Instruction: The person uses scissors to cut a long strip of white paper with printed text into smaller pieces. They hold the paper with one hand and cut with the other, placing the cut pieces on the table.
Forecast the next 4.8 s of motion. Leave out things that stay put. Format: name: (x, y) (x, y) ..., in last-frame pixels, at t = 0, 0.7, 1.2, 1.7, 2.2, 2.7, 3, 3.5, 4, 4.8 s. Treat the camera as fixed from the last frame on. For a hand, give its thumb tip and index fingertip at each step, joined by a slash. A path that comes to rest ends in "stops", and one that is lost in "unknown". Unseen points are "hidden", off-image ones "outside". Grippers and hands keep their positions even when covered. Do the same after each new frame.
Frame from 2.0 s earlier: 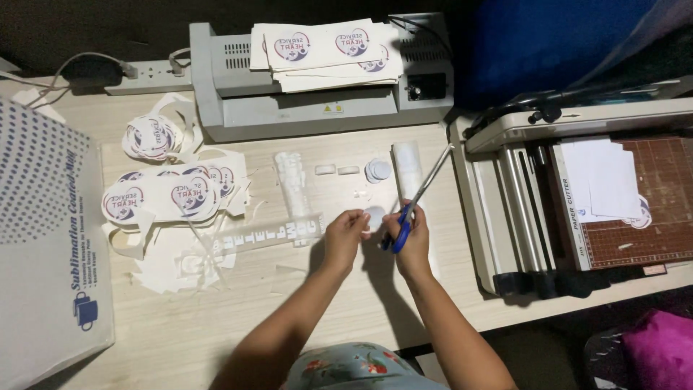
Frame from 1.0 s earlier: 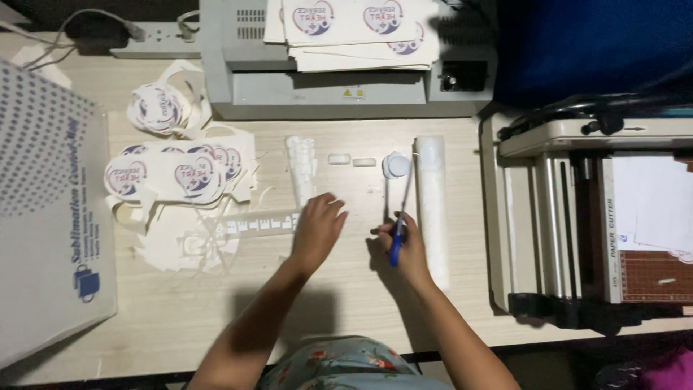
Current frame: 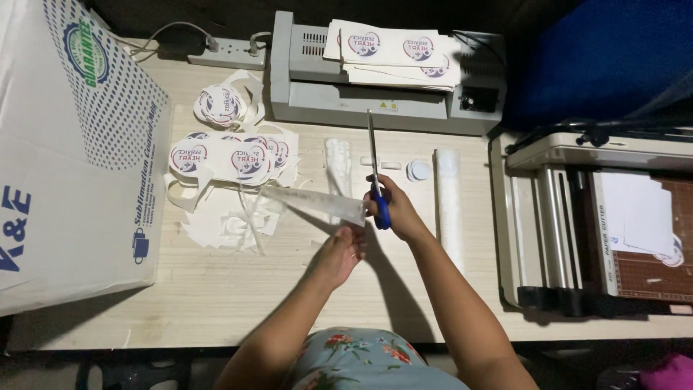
blue-handled scissors: (377, 182) (396, 248) (384, 256) (384, 249) (382, 248) (384, 243) (382, 242) (381, 243) (381, 263) (418, 197)
long strip with white letters: (316, 203) (297, 194) (283, 209) (284, 215) (282, 210) (289, 212) (287, 211) (284, 211) (266, 195) (285, 215)
left hand: (354, 232)/(357, 235) (354, 189)/(353, 178) (348, 188)/(349, 178) (356, 194)/(361, 187) (353, 190)/(359, 185) (361, 194)/(365, 191) (358, 194)/(362, 193) (356, 194)/(359, 191) (337, 181)/(331, 168) (335, 192)/(333, 194)
right hand: (365, 204)/(367, 179) (399, 298)/(383, 233) (389, 320)/(365, 245) (389, 308)/(365, 242) (367, 292)/(365, 252) (379, 288)/(369, 244) (369, 282)/(368, 248) (362, 282)/(368, 251) (405, 303)/(363, 274) (387, 211)/(405, 186)

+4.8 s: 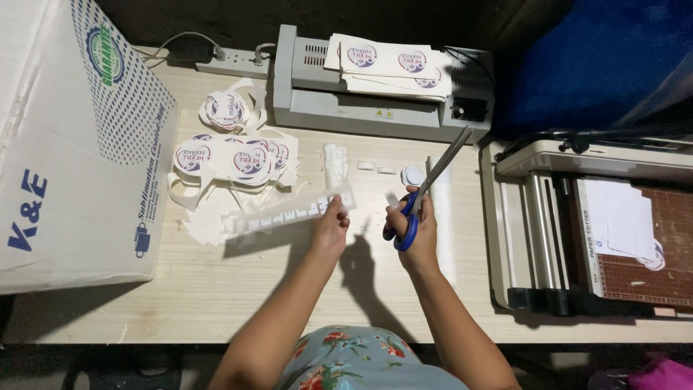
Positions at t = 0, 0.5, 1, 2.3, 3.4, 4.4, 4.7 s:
blue-handled scissors: (418, 197) (420, 198) (426, 187) (388, 226) (435, 194) (383, 236) (382, 238)
long strip with white letters: (292, 213) (293, 233) stops
narrow slip with small text: (392, 200) (394, 198) (391, 198) (374, 182) (398, 214) (365, 190) (364, 191)
left hand: (337, 197)/(336, 200) (380, 228)/(381, 226) (387, 202)/(381, 201) (381, 183)/(384, 183) (390, 222)/(391, 221) (370, 185)/(369, 189) (370, 186)/(368, 190)
right hand: (390, 209)/(406, 187) (391, 210)/(407, 189) (401, 198)/(420, 171) (386, 269)/(370, 229) (404, 217)/(418, 187) (387, 277)/(368, 238) (378, 275)/(368, 242)

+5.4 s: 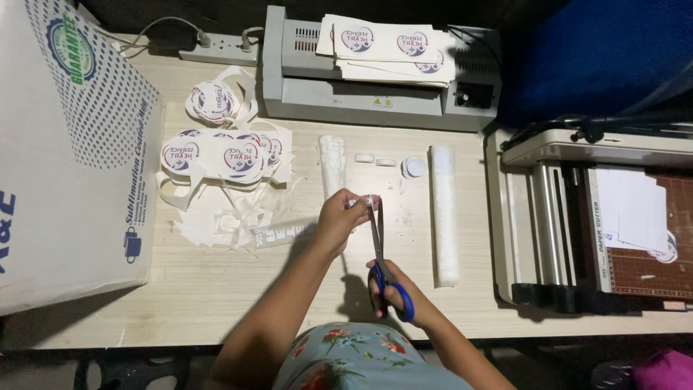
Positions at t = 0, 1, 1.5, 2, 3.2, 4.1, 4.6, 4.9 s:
blue-handled scissors: (381, 260) (400, 175) (411, 187) (413, 185) (356, 187) (415, 193) (425, 153) (426, 138)
long strip with white letters: (288, 232) (288, 232) (288, 232) (288, 232) (299, 218) (336, 164) (344, 221) (344, 148)
narrow slip with small text: (365, 202) (381, 187) (386, 147) hidden hidden hidden hidden hidden
left hand: (366, 198)/(364, 201) (387, 192)/(389, 181) (375, 160)/(386, 145) (378, 154)/(383, 150) (326, 253)/(322, 237) (319, 162)/(323, 147) (360, 202)/(368, 198) (335, 173)/(341, 164)
right hand: (382, 288)/(369, 265) (386, 182)/(387, 176) (394, 193)/(403, 187) (398, 187)/(404, 184) (354, 206)/(356, 187) (392, 212)/(403, 189) (400, 172)/(411, 148) (400, 145)/(412, 129)

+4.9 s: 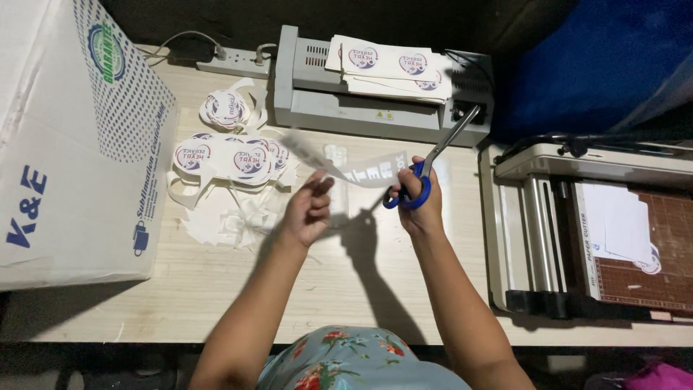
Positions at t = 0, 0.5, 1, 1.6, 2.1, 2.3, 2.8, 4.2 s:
blue-handled scissors: (426, 167) (385, 195) (368, 222) (368, 220) (370, 244) (402, 210) (411, 199) (384, 243)
long strip with white letters: (352, 173) (298, 176) (300, 183) (300, 182) (276, 170) (308, 185) (299, 220) (302, 226)
small slip printed 2026: hidden hidden hidden (378, 180) (380, 194) (381, 199) (383, 212) (368, 195)
left hand: (341, 196)/(347, 188) (351, 175)/(349, 171) (358, 179)/(357, 174) (360, 183)/(361, 181) (336, 170)/(332, 164) (361, 194)/(356, 192) (344, 217)/(344, 219) (372, 192)/(373, 195)
right hand: (402, 172)/(412, 159) (376, 217)/(372, 190) (366, 261)/(355, 227) (357, 252)/(357, 226) (373, 275)/(360, 246) (378, 227)/(386, 205) (386, 211)/(400, 196) (379, 278)/(368, 245)

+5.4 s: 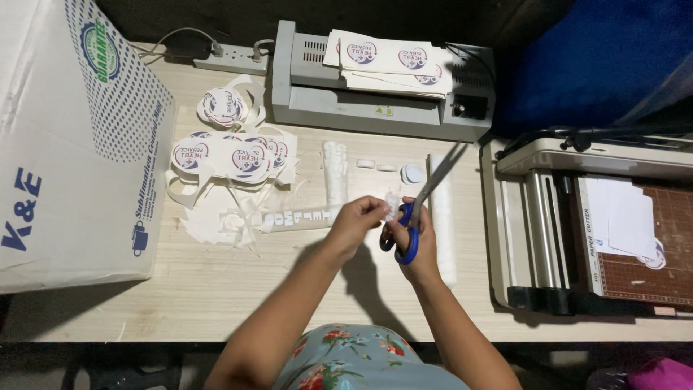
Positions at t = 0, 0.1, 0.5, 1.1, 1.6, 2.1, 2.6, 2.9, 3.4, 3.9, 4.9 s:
blue-handled scissors: (416, 206) (402, 212) (382, 235) (379, 235) (384, 233) (415, 201) (424, 192) (397, 214) (387, 233) (385, 237) (388, 256)
small slip printed 2026: (391, 206) (380, 193) (377, 185) (375, 184) (383, 189) (391, 207) (388, 193) (377, 187) (382, 186) (380, 186) (376, 221)
left hand: (386, 207)/(387, 209) (376, 195)/(379, 197) (372, 181)/(373, 184) (371, 176)/(372, 179) (380, 185)/(380, 188) (383, 204)/(386, 201) (387, 205)/(386, 203) (375, 185)/(376, 189) (378, 182)/(377, 188) (378, 182)/(378, 187) (376, 221)/(373, 224)
right hand: (391, 221)/(403, 200) (385, 233)/(393, 208) (376, 272)/(366, 233) (365, 263)/(367, 241) (366, 261)/(370, 238) (390, 223)/(401, 197) (396, 202)/(408, 184) (388, 239)/(384, 211) (387, 268)/(370, 235) (372, 264)/(371, 242) (382, 266)/(375, 259)

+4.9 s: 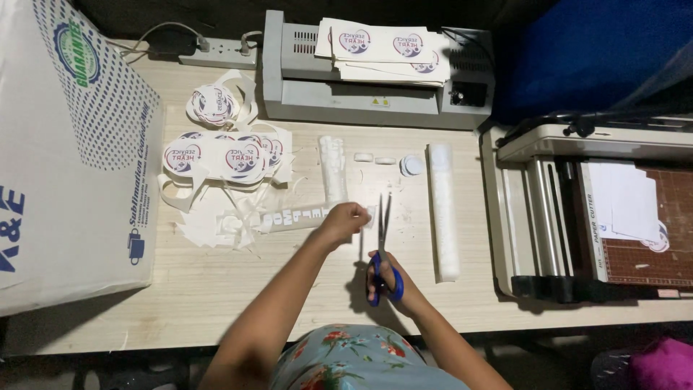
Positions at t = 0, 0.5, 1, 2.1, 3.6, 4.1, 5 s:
blue-handled scissors: (381, 251) (394, 168) (398, 152) (350, 185) (360, 216) (365, 217) (369, 212)
long strip with white letters: (301, 216) (301, 216) (301, 216) (296, 215) (327, 130) (330, 122) (349, 133)
small slip printed 2026: (368, 216) (372, 179) (367, 145) (357, 150) hidden hidden hidden
left hand: (368, 216)/(366, 219) (374, 180)/(372, 185) (362, 144)/(362, 144) (331, 236)/(324, 219) (343, 174)/(339, 128) (345, 171)/(342, 125) (354, 186)/(357, 143)
right hand: (376, 262)/(369, 254) (377, 180)/(387, 165) (382, 155)/(392, 149) (345, 199)/(350, 187) (365, 263)/(346, 222) (366, 256)/(349, 220) (360, 242)/(356, 220)

